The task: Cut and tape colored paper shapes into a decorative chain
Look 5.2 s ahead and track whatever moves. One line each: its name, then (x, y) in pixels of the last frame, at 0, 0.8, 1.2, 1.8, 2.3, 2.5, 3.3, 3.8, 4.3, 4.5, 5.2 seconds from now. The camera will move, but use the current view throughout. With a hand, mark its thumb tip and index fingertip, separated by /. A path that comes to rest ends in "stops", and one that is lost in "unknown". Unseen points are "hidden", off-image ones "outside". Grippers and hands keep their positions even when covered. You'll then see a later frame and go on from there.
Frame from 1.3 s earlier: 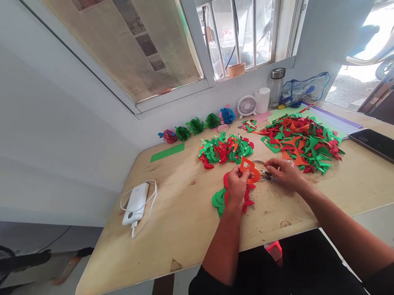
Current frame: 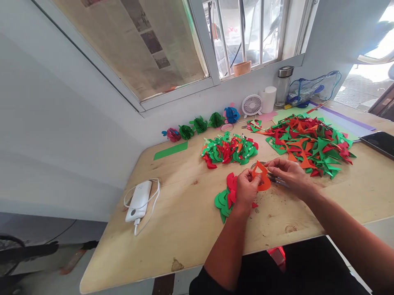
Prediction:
orange paper cutout: (262, 176) (265, 181) (263, 183) (263, 184) (263, 185) (263, 185) (263, 186) (263, 185) (264, 185) (265, 186) (257, 176)

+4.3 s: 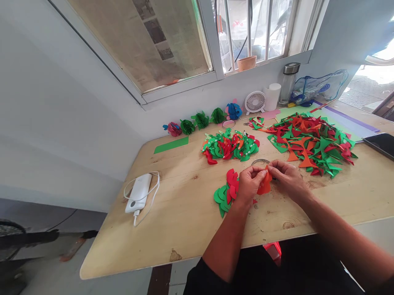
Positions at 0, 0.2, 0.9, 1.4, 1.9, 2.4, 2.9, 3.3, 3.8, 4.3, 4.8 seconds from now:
orange paper cutout: (264, 182) (265, 182) (258, 173) (253, 172) (254, 172) (257, 170) (259, 172) (261, 173) (266, 176) (249, 170) (252, 169)
thin white tape roll: (260, 164) (260, 164) (260, 164) (260, 164) (260, 164) (260, 164) (263, 169) (270, 166) (278, 169) (264, 166) (265, 169)
small black thread snips: hidden hidden (275, 175) (276, 176) (283, 166) (298, 171) (296, 174) (298, 174) (298, 166) (281, 158) (280, 162)
left hand: (269, 170)/(266, 173) (270, 172)/(265, 174) (261, 169)/(259, 171) (254, 165)/(251, 164) (256, 167)/(252, 163) (268, 174)/(262, 170) (268, 182)/(273, 183) (269, 174)/(269, 173) (280, 178)/(274, 178) (253, 163)/(257, 166) (260, 164)/(263, 159)
right hand: (266, 166)/(267, 170) (268, 165)/(268, 172) (273, 162)/(272, 166) (275, 178)/(274, 172) (280, 169)/(280, 165) (289, 164)/(286, 162) (287, 167)/(283, 165) (291, 169)/(285, 165) (285, 166)/(282, 158) (269, 163)/(268, 153) (266, 165)/(266, 157)

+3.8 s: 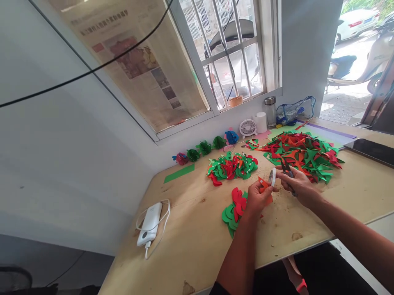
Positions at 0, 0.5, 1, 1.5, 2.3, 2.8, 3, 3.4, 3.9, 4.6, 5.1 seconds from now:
orange paper cutout: (263, 186) (249, 184) (251, 182) (257, 181) (249, 182) stops
thin white tape roll: (272, 178) (260, 173) (260, 170) (259, 170) (254, 174) (254, 173) stops
small black thread snips: (288, 173) (273, 169) (272, 171) (273, 171) (272, 174) (265, 177) (264, 176) (263, 176) (263, 176) (264, 175) (265, 178)
left hand: (275, 186)/(272, 187) (251, 176)/(256, 179) (255, 175)/(260, 172) (263, 178)/(263, 173) (255, 176)/(257, 175) (258, 178)/(258, 176) (260, 179)/(259, 177) stops
right hand: (276, 174)/(275, 169) (262, 174)/(263, 166) (261, 176)/(261, 169) (264, 176)/(262, 171) (268, 169)/(263, 174) (264, 175)/(264, 186) (264, 176)/(263, 187) (264, 175)/(264, 187) (263, 176)/(268, 188) (262, 178)/(268, 187) (261, 180)/(267, 188)

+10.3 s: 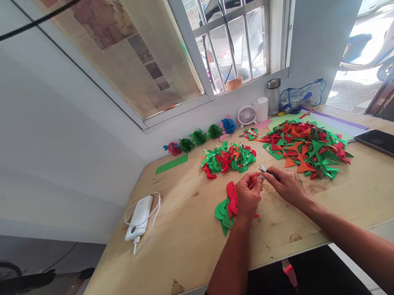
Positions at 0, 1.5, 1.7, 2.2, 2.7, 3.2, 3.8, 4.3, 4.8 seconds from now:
orange paper cutout: (254, 179) (254, 178) (254, 178) (255, 178) (250, 179) (258, 183) (247, 178) stops
thin white tape roll: (260, 176) (260, 176) (260, 176) (260, 175) (255, 175) (253, 174) (261, 183) stops
small black thread snips: (269, 172) (270, 176) (270, 176) (269, 174) (271, 172) (272, 171) (269, 175) (264, 179) (265, 182)
left hand: (264, 177)/(263, 176) (264, 178)/(263, 178) (264, 178)/(263, 177) (264, 178)/(263, 178) (254, 175)/(256, 171) (263, 179)/(261, 168) (252, 175)/(254, 168) (253, 175)/(253, 172) (256, 178)/(255, 176)
right hand: (263, 175)/(268, 181) (261, 178)/(267, 184) (261, 177)/(270, 185) (261, 176)/(272, 185) (262, 176)/(269, 180) (264, 174)/(270, 176) (262, 178)/(270, 178) (259, 183)/(265, 179) (259, 185)/(264, 181)

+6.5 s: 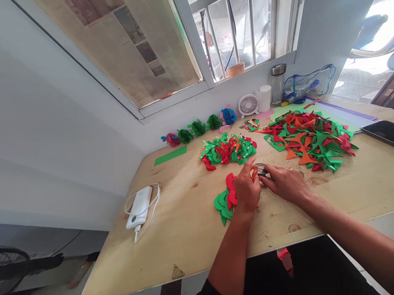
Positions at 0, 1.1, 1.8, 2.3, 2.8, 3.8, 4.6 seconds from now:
orange paper cutout: (254, 173) (241, 171) (243, 171) (245, 171) (245, 171) (255, 167) (259, 165)
left hand: (255, 175)/(255, 157) (253, 170)/(239, 156) (257, 172)/(244, 157) (259, 172)/(246, 157) (258, 173)/(247, 157) (264, 172)/(246, 155) (265, 175)/(248, 152)
right hand: (261, 177)/(266, 174) (265, 174)/(271, 172) (277, 178)/(279, 174) (266, 168)/(266, 170) (264, 169)/(267, 174) (256, 161)/(257, 153) (262, 154)/(264, 148)

